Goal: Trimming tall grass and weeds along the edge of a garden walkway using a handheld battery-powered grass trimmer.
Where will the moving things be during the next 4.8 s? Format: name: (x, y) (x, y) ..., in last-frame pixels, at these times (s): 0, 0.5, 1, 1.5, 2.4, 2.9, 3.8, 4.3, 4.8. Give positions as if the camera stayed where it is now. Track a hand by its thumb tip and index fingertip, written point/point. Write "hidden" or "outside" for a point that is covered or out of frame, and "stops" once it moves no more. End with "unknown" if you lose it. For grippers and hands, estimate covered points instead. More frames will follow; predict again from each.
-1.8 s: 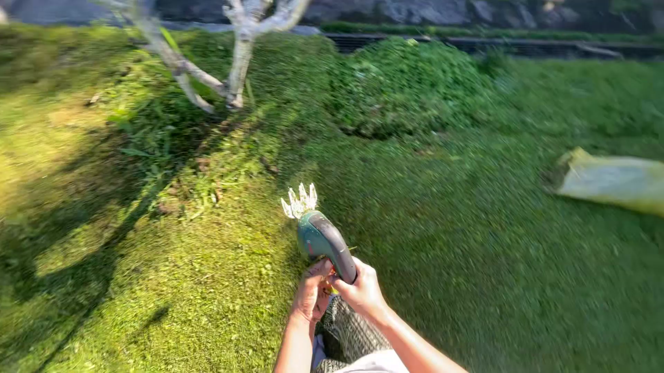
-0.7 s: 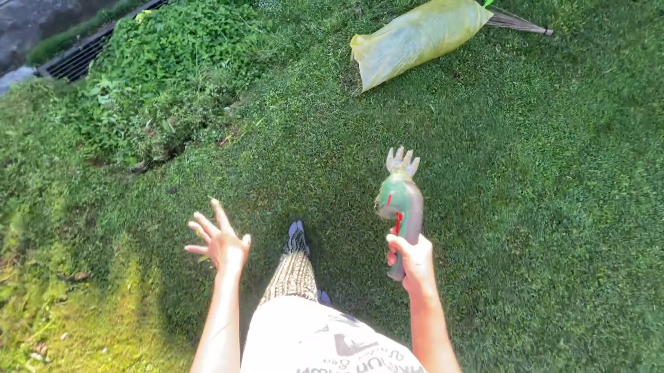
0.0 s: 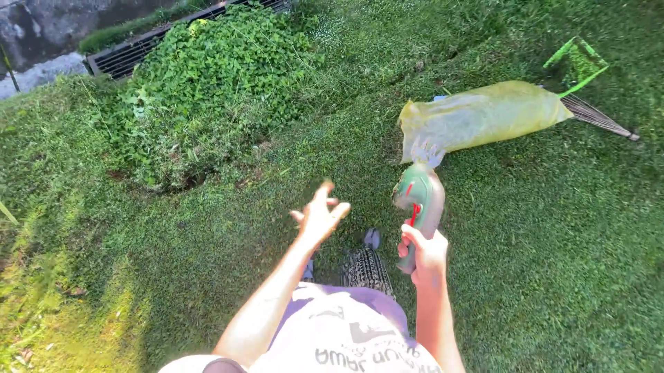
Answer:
green handheld grass trimmer: (420, 201) outside outside outside outside outside outside outside outside
left hand: (349, 205)/(328, 181) (497, 8)/(501, 22) outside outside outside outside outside outside outside
right hand: (405, 228)/(406, 226) (497, 20)/(497, 26) outside outside outside outside outside outside outside

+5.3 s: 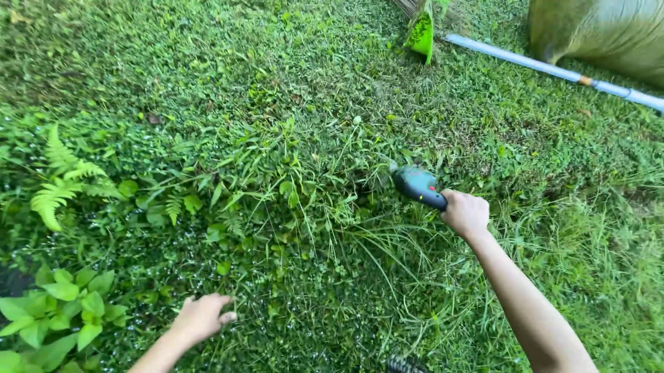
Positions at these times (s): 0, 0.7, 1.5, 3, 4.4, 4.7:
green handheld grass trimmer: (417, 184) (361, 173) (334, 198) (421, 213) (359, 261) (434, 203)
left hand: (235, 318)/(233, 301) (211, 323)/(207, 305) (188, 316)/(185, 298) (208, 305)/(205, 287) (217, 299)/(212, 282) (201, 304)/(197, 287)
right hand: (449, 207)/(442, 198) (395, 189)/(390, 183) (357, 206)/(355, 199) (456, 233)/(457, 233) (394, 259)/(383, 247) (460, 213)/(460, 213)

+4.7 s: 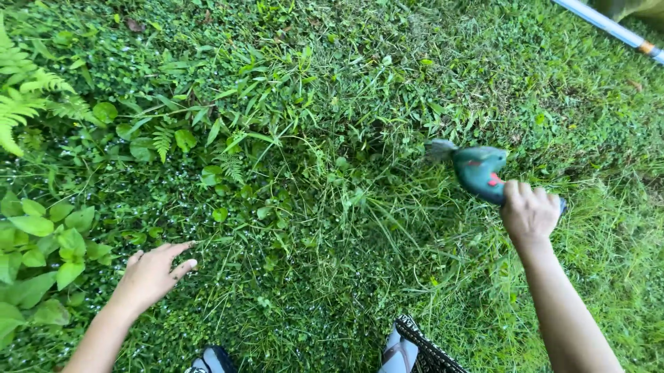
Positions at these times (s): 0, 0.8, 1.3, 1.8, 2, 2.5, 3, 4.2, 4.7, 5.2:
green handheld grass trimmer: (480, 173) (382, 143) (245, 144) (292, 130) (310, 108) (249, 100) (158, 117) outside outside outside
left hand: (195, 263)/(190, 241) (180, 263)/(177, 240) (130, 269)/(128, 246) (83, 276)/(81, 253) (77, 270)/(71, 250) (60, 274)/(55, 253) (27, 286)/(26, 264) outside outside outside
right hand: (512, 190)/(513, 190) (414, 173)/(414, 166) (283, 167)/(282, 160) (331, 158)/(336, 147) (346, 138)/(354, 129) (289, 114)/(291, 104) (194, 127)/(199, 122) (25, 101)/(44, 92) outside/(1, 49) outside

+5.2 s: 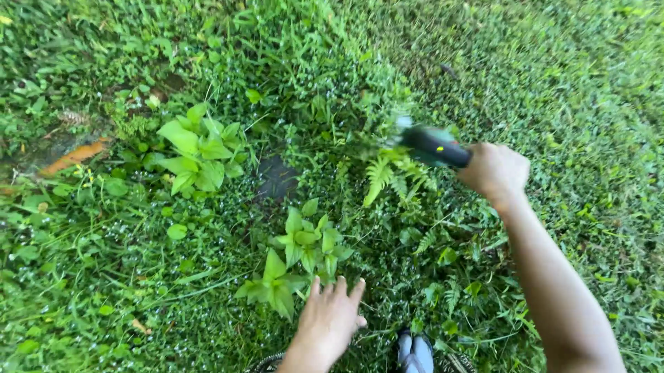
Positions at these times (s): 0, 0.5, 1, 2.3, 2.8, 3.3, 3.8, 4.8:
green handheld grass trimmer: (432, 146) (409, 174) (439, 143) (361, 43) outside outside outside outside
left hand: (365, 325)/(360, 281) (342, 292)/(336, 256) (313, 276)/(308, 238) (213, 171)/(210, 148) (177, 142)/(177, 128) (147, 102)/(149, 103) (101, 79)/(59, 56) (73, 81)/(52, 66)
right hand: (467, 169)/(468, 162) (436, 187)/(440, 194) (475, 161)/(484, 152) (389, 56)/(394, 59) (326, 12)/(330, 10) outside outside outside

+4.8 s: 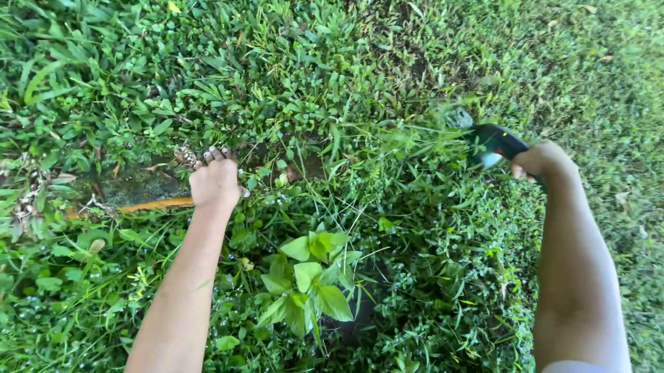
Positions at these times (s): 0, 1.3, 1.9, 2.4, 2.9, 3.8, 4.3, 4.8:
green handheld grass trimmer: (491, 145) (411, 157) (398, 153) (318, 163) (338, 224) (561, 352) (514, 260) (490, 278)
left hand: (234, 186)/(220, 158) (242, 192)/(221, 147) (204, 229)/(179, 191) (124, 250)/(96, 224) (127, 253)/(104, 230) (314, 284)/(308, 264) (296, 275)/(290, 254) (281, 272)/(284, 248)
right hand: (519, 175)/(526, 174) (458, 167)/(449, 161) (443, 170)/(440, 157) (366, 168)/(354, 160) (389, 260)/(380, 231) outside (543, 298)/(546, 292) (537, 335)/(539, 319)

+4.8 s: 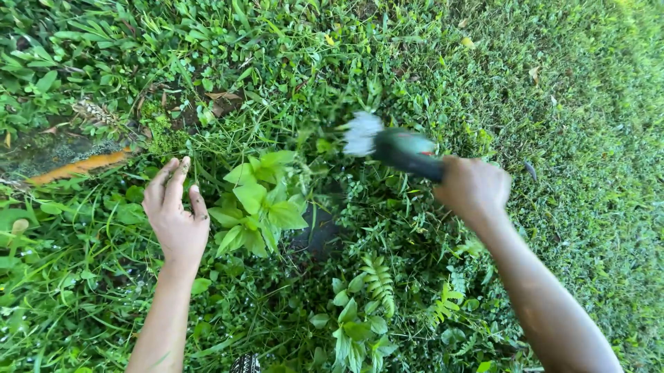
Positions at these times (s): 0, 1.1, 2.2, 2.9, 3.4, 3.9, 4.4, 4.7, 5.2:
green handheld grass trimmer: (403, 151) (385, 82) (387, 80) (308, 163) (227, 168) (196, 102) (89, 117) (208, 117) (117, 244)
left hand: (193, 189)/(185, 161) (209, 139)/(195, 114) (182, 117)/(195, 92) (251, 297)/(254, 275) (210, 305)/(227, 277) (174, 301)/(194, 280) (197, 291)/(207, 279) (145, 295)/(166, 267) outside
right hand: (445, 187)/(447, 174) (417, 115)/(424, 112) (422, 106)/(422, 96) (350, 184)/(349, 171) (274, 186)/(272, 176) (244, 121)/(251, 110) (155, 128)/(155, 113) (265, 161)/(268, 142) (170, 365)/(164, 303)

